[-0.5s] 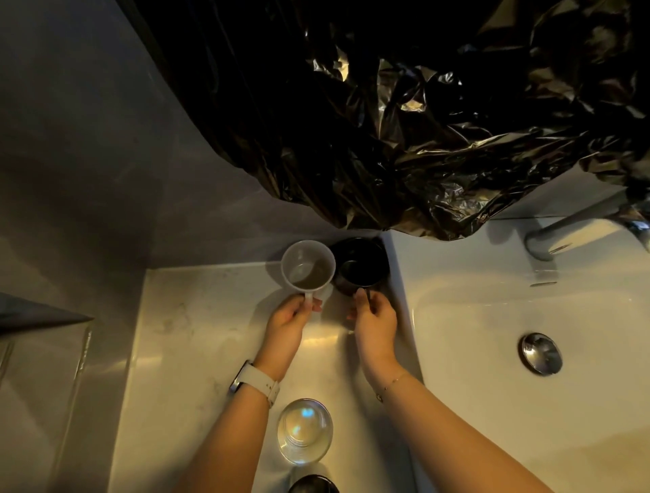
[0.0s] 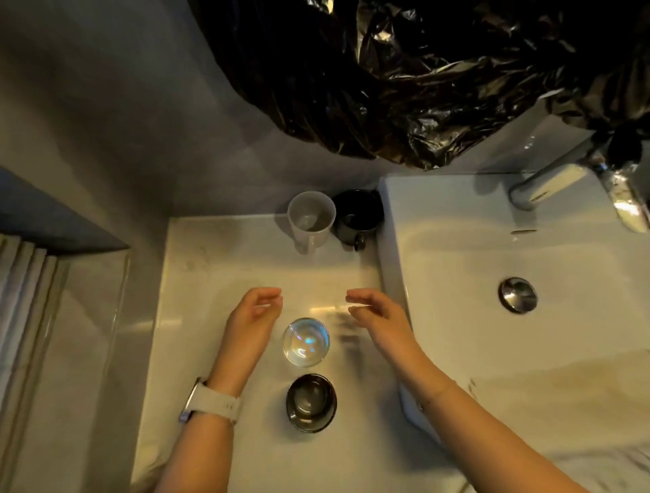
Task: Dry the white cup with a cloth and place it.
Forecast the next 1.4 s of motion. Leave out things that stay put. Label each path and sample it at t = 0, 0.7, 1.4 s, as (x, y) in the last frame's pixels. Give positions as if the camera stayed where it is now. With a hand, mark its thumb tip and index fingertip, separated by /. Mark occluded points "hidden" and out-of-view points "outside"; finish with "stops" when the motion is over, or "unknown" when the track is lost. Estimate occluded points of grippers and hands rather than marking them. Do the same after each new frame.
clear glass: (306, 342) (304, 346) (263, 228)
dark tinted glass: (311, 403) (293, 387) (226, 244)
left hand: (282, 303)/(281, 293) (311, 420)/(275, 377) (240, 247)/(202, 243)
right hand: (355, 309)/(349, 291) (305, 373)/(314, 322) (256, 242)/(275, 230)

